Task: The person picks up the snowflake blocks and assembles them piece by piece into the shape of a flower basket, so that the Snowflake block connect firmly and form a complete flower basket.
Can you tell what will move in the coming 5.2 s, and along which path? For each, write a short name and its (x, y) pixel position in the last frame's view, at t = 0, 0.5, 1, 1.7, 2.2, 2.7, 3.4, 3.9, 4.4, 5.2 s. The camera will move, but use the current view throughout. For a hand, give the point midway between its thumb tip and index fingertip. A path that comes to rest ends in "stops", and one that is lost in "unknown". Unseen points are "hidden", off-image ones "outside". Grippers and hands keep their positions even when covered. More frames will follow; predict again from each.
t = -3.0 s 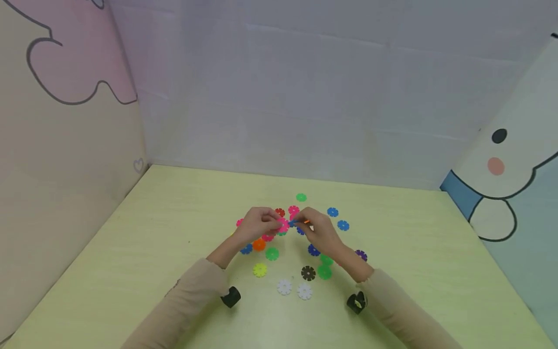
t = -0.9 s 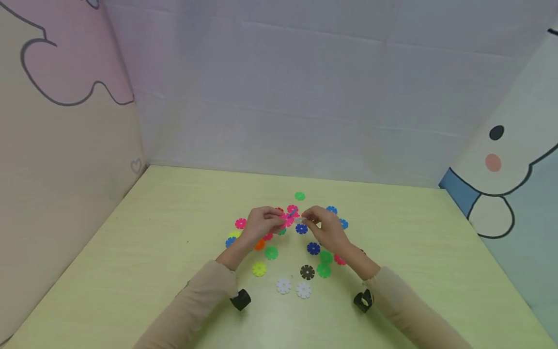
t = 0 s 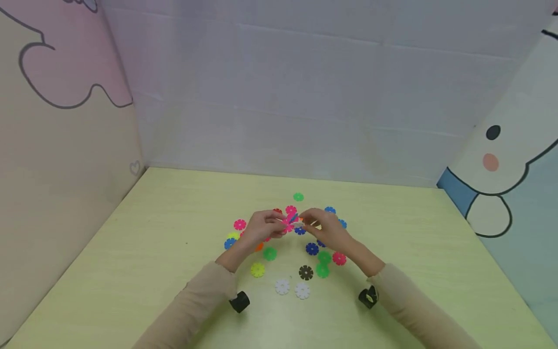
blue snowflake block: (293, 218) (283, 215) (285, 218) (290, 215) hidden hidden hidden hidden hidden (279, 217)
yellow snowflake block: hidden (322, 231) (322, 232) (310, 222) (301, 221) (301, 220) (301, 221) (300, 224) (301, 223) (290, 226)
right hand: (300, 224) (322, 236) (320, 233) (308, 223) (300, 222) (301, 222) (302, 221) (300, 226) (301, 227) (319, 241)

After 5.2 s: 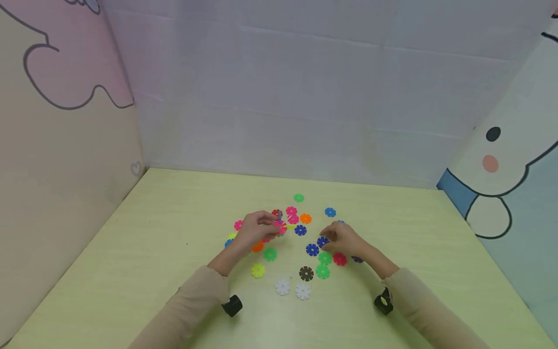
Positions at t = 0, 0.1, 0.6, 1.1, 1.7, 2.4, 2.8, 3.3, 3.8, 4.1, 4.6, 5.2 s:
pink snowflake block: (281, 228) (281, 228) (286, 226) (290, 223) (290, 223) (293, 224) (281, 221) (278, 219) (286, 220) (292, 218) (292, 219) (297, 215)
yellow snowflake block: (290, 227) (290, 227) (295, 222) (299, 217) (299, 216) (302, 216) (289, 212) (285, 212) (292, 211) (296, 210) (296, 209) (299, 205)
dark blue snowflake block: (323, 241) (323, 241) (308, 233) (304, 225) (301, 223) (303, 222) (291, 220) (289, 219) (296, 218) (302, 215) (302, 214) (306, 208)
light green snowflake block: (325, 258) (325, 258) (325, 258) (325, 258) (325, 258) (325, 258) (325, 258) (325, 256) (317, 244) (304, 222) (302, 220) (307, 215)
left hand: (278, 225) (277, 225) (283, 222) (286, 218) (286, 217) (288, 219) (278, 217) (274, 217) (280, 220) (286, 217) stops
right hand: (319, 242) (320, 243) (305, 235) (299, 226) (297, 225) (298, 225) (317, 244) (323, 257) (316, 243) (305, 224) (302, 223) (307, 218)

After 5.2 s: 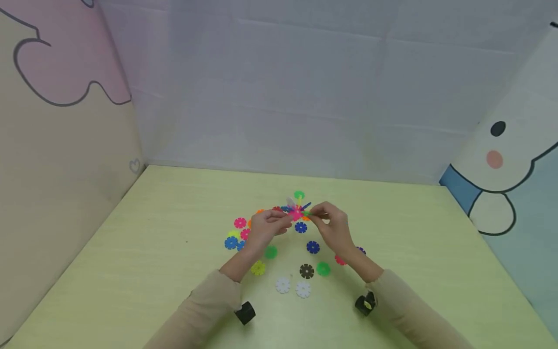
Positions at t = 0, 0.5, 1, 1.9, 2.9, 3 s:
pink snowflake block: (296, 213) (294, 230) (285, 226) (291, 226) (294, 222) (294, 222)
white snowflake block: (290, 203) (284, 222) (275, 219) (280, 221) stops
yellow snowflake block: (299, 203) (291, 218) (280, 214) (284, 215) (287, 212) (286, 211)
dark blue snowflake block: (306, 206) (299, 219) (287, 215) (290, 215) (293, 211) (293, 210)
light green snowflake block: (307, 213) (303, 224) (293, 218) (298, 219) (303, 214) (302, 212)
pinkish red snowflake block: (340, 260) (340, 260) (340, 260) (318, 234) (304, 222) (304, 221)
right hand: (307, 216) (305, 226) (328, 244) (316, 236) (300, 223) (301, 222)

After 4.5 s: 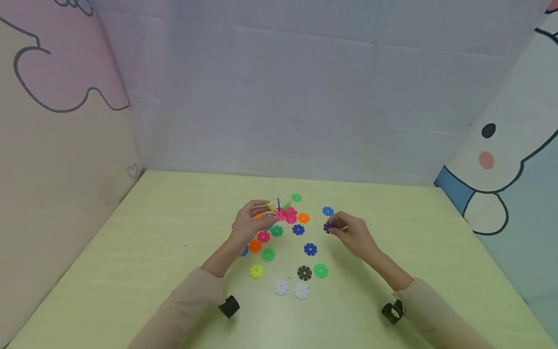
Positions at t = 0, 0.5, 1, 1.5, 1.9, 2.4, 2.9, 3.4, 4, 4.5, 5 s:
pink snowflake block: (280, 214) (287, 212) (289, 209) (287, 209) (285, 217) (275, 211) (275, 211) (280, 206) (282, 205) (284, 206) (268, 207)
blue snowflake block: hidden hidden hidden hidden (284, 229) (274, 221) (275, 222) (280, 218) (283, 215) (286, 216) (268, 217)
dark blue snowflake block: (279, 204) (284, 200) (285, 198) (283, 199) (276, 209) (267, 202) (266, 204) (270, 198) (272, 198) (275, 199) (259, 202)
light green snowflake block: (287, 206) (293, 202) (294, 201) (291, 200) (284, 207) (273, 199) (273, 201) (276, 195) (279, 194) (279, 194) (266, 197)
pinkish red snowflake block: (290, 212) (297, 207) (298, 205) (297, 205) (291, 209) (281, 202) (281, 203) (286, 196) (287, 195) (289, 196) (274, 200)
dark purple snowflake block: (329, 227) (300, 215) (298, 212) (296, 212) (294, 215) (284, 209) (284, 210) (290, 203) (292, 202) (294, 203) (278, 207)
light green snowflake block: (321, 270) (321, 270) (321, 270) (321, 270) (321, 270) (321, 270) (318, 263) (292, 212) (291, 208) (293, 209) (275, 214)
left hand: (271, 210) (278, 206) (281, 203) (280, 203) (278, 206) (269, 202) (268, 204) (272, 198) (275, 197) (279, 198) (263, 202)
right hand: (327, 228) (297, 215) (295, 212) (293, 211) (290, 217) (313, 260) (318, 261) (291, 214) (290, 210) (290, 210) (333, 215)

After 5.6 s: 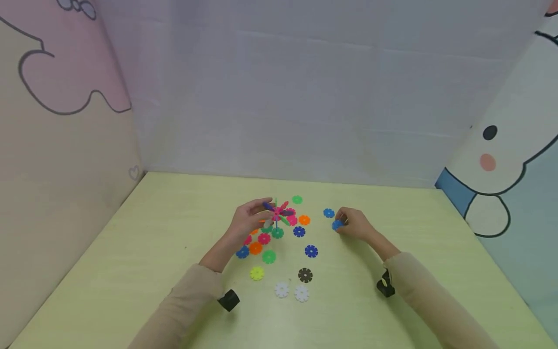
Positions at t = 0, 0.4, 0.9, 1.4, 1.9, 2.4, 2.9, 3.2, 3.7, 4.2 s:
blue snowflake block: (276, 225) (282, 225) (283, 227) (284, 228) (284, 227) (280, 226) (283, 236) (276, 238) (276, 240) hidden
light green snowflake block: (285, 221) (290, 222) (293, 225) (293, 227) (293, 224) (289, 225) (291, 231) (284, 232) (284, 236) hidden
blue snowflake block: (337, 225) (309, 201) (303, 202) (301, 204) (300, 201) (297, 203) (295, 208) (288, 210) (289, 213) (286, 203)
blue snowflake block: (329, 212) (329, 212) (329, 212) (329, 212) (329, 212) (329, 212) (329, 212) (329, 212) (328, 212) (305, 210)
left hand: (271, 206) (278, 206) (281, 208) (283, 210) (285, 205) (283, 204) (287, 210) (281, 213) (281, 218) (280, 210)
right hand: (334, 224) (307, 200) (300, 200) (297, 202) (297, 199) (294, 201) (293, 205) (312, 199) (326, 213) (304, 208)

